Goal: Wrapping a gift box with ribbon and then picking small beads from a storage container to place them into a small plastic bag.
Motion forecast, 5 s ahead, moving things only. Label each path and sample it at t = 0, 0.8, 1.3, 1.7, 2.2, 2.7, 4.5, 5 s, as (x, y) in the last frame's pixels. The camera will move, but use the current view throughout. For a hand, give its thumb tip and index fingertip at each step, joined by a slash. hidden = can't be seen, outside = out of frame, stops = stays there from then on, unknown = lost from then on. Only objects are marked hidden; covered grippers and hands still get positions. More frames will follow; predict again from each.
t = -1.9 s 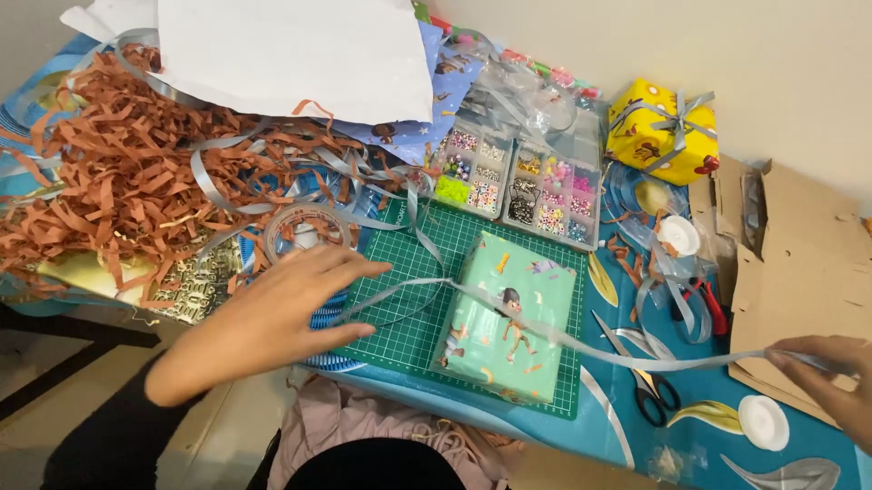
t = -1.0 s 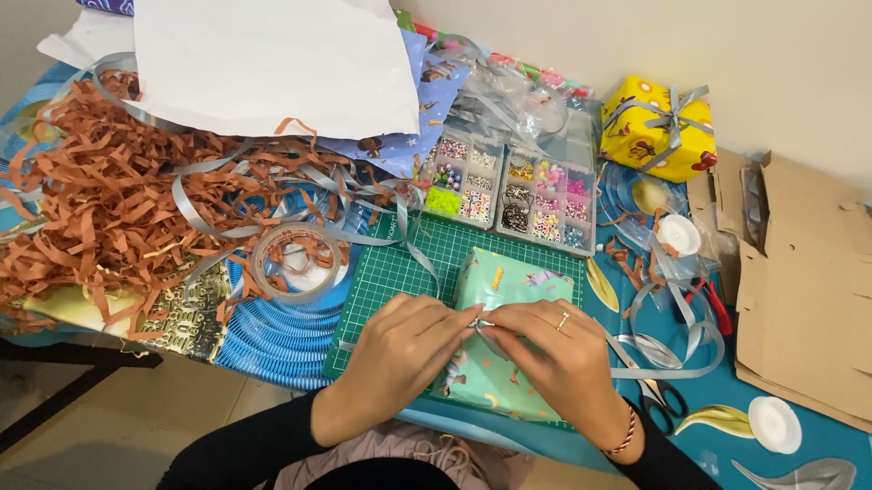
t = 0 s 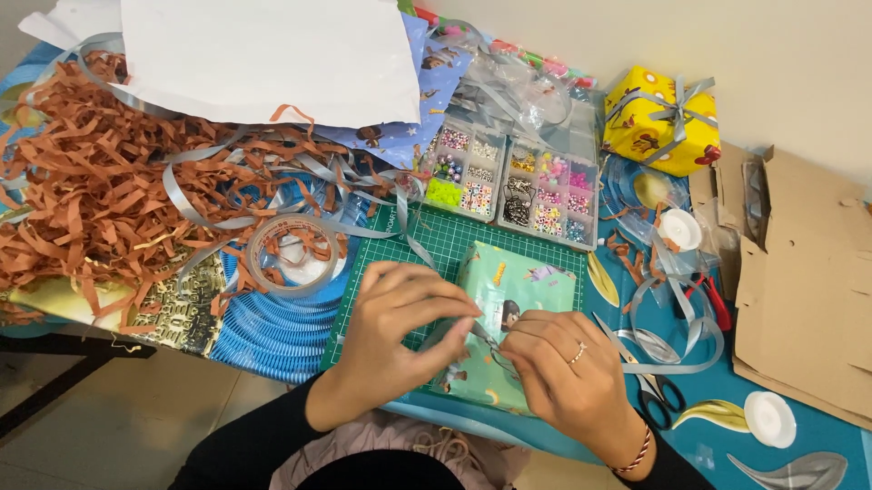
length of silver ribbon: (490, 338) (493, 344) (495, 344) (492, 351) (502, 354) (497, 348) (520, 408) (535, 400)
left hand: (471, 319)/(479, 316) (480, 337)/(483, 339) (481, 332)/(481, 335) (481, 347)/(481, 346) (490, 351)/(496, 336) (483, 325)/(481, 332) unknown
right hand: (507, 347)/(507, 342) (509, 353)/(502, 346) (497, 359)/(508, 340) (511, 352)/(500, 348) (518, 359)/(514, 351) (519, 366)/(508, 357) (524, 366)/(514, 368) (516, 418)/(520, 379)

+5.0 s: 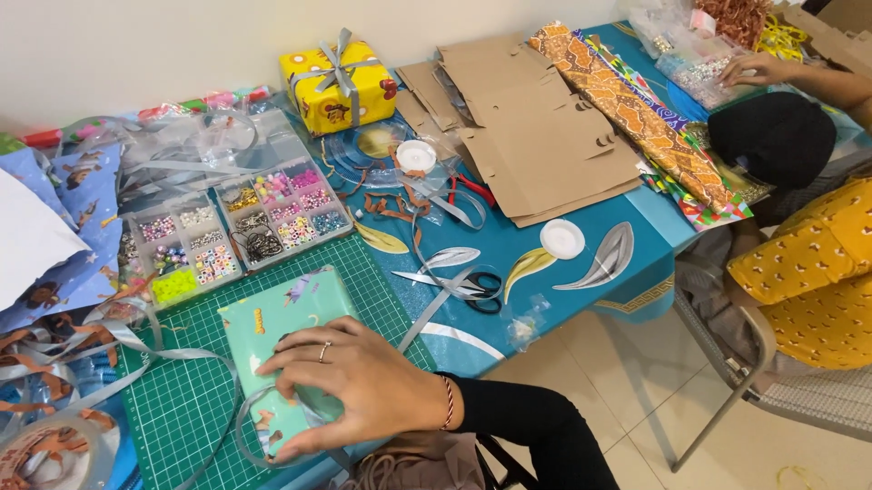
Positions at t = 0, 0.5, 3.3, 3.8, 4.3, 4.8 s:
mint green wrapped gift box: (297, 362) (297, 362) (297, 362) (297, 362) (279, 365) (210, 379)
length of silver ribbon: (311, 412) (315, 426) (251, 361) (280, 354) (295, 350) (283, 385)
right hand: (287, 450)/(296, 404) (263, 399)/(263, 394) unknown

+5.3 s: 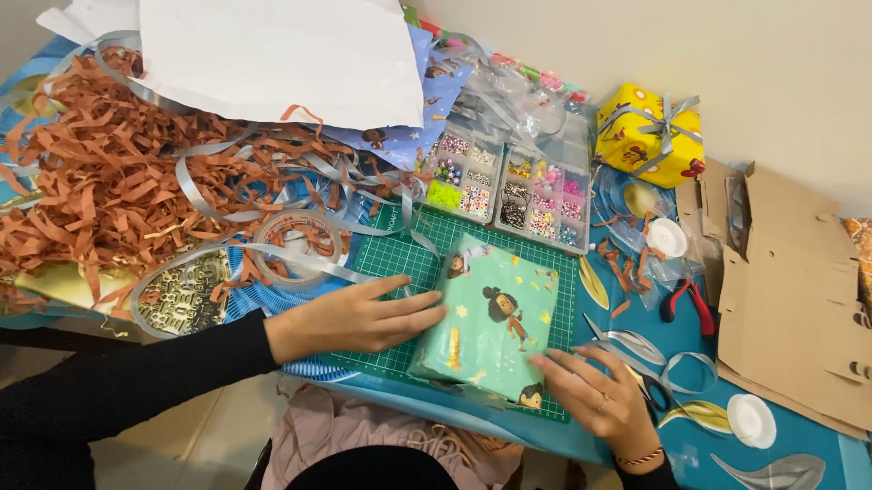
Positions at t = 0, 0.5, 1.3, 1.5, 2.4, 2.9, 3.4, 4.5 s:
length of silver ribbon: (406, 289) (407, 331) (486, 282) (528, 294) (545, 290) (553, 304) (572, 263) (501, 322)
left hand: (409, 327)/(421, 317) (367, 315)/(365, 304) (534, 175)/(544, 190) (675, 145)/(678, 172) (691, 58)/(701, 119) unknown
right hand: (541, 376)/(541, 362) (581, 370)/(577, 350) (779, 327)/(804, 277) outside (812, 169)/(809, 91) (859, 170)/(855, 141) (785, 259)/(813, 225) (562, 346)/(557, 346)

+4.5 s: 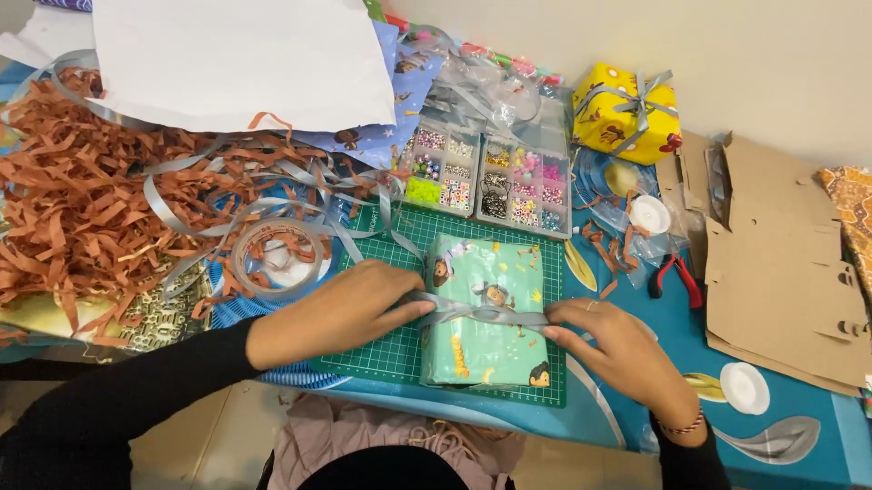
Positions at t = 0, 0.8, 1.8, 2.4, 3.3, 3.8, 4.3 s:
mint green wrapped gift box: (486, 313) (498, 298) (495, 314) (500, 323) (479, 330) stops
length of silver ribbon: (486, 314) (496, 304) (495, 293) (494, 309) (471, 331) stops
left hand: (428, 308)/(408, 305) (422, 281)/(410, 293) (425, 327)/(412, 279) (400, 318)/(385, 329) (394, 298)/(381, 321) (394, 276)/(410, 291) (395, 280)/(403, 295)
right hand: (548, 332)/(545, 333) (559, 301)/(568, 327) (556, 315)/(580, 322) (576, 300)/(587, 320) (559, 369)/(575, 399) (559, 362)/(572, 391) (566, 347)/(579, 378)

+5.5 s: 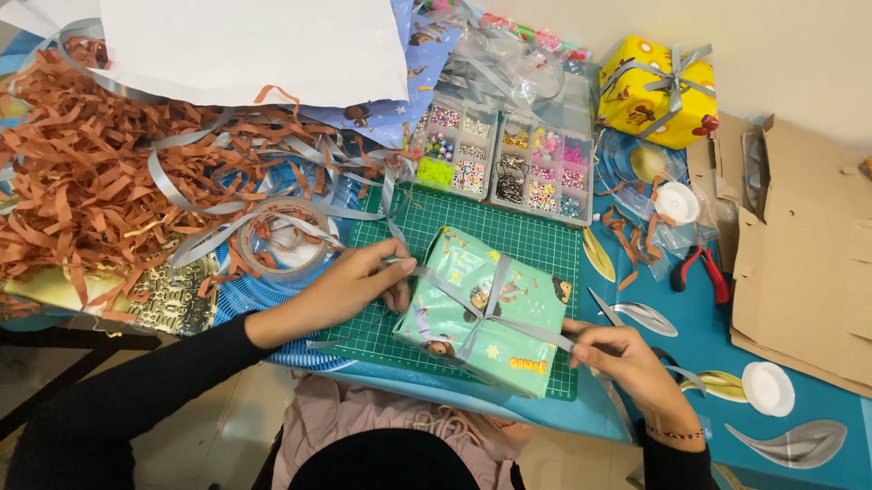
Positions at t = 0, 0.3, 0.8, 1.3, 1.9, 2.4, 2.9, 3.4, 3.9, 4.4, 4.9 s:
mint green wrapped gift box: (486, 313) (489, 314) (504, 323) (491, 324) (495, 348) stops
length of silver ribbon: (485, 317) (487, 318) (493, 334) (488, 312) (488, 322) (491, 327) (495, 340) (554, 393) (518, 323) (507, 316) (485, 321)
left hand: (414, 265)/(408, 281) (412, 284)/(409, 290) (401, 306)/(414, 292) (389, 307)/(422, 311) (346, 282)/(348, 279) (328, 290)/(343, 283) (486, 326)/(499, 310) (650, 381)/(729, 340) (577, 266)/(542, 338) (566, 275)/(567, 301) (424, 282)/(416, 291)
right hand: (571, 345)/(570, 368) (562, 336)/(554, 340) (583, 332)/(571, 335) (590, 370)/(575, 358) (592, 376)/(579, 361) (704, 357)/(696, 325) (776, 293)/(779, 245) (613, 350)/(652, 346) (649, 334)/(645, 317) (583, 357)/(573, 328) (610, 380)/(583, 365)

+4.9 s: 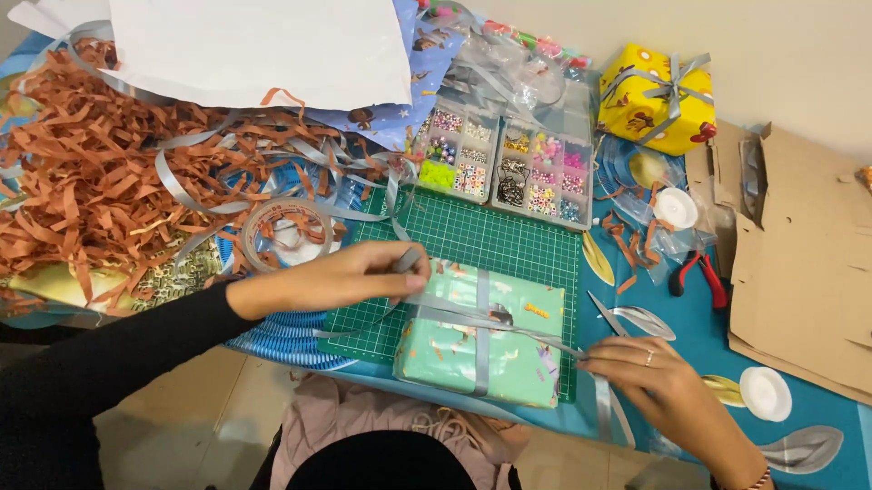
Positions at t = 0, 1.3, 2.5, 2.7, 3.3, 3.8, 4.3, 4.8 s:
mint green wrapped gift box: (481, 333) (487, 328) (452, 320) (458, 314) (457, 334) (442, 338) (431, 340) (446, 341)
length of silver ribbon: (484, 321) (486, 317) (469, 318) (475, 315) (474, 331) (468, 330) (461, 330) (469, 330)
left hand: (423, 281)/(416, 291) (473, 286)/(474, 287) (441, 309)/(438, 309) (454, 311)/(447, 313) (431, 302)/(405, 301) (445, 334)/(440, 344) (447, 329)/(449, 329) (455, 324)/(466, 324)
right hand: (607, 382)/(580, 367) (565, 358)/(579, 358) (548, 330)/(538, 340) (525, 335)/(511, 349) (536, 356)/(521, 372) (512, 331)/(501, 334) (492, 355)/(483, 354) (492, 349)/(485, 331)

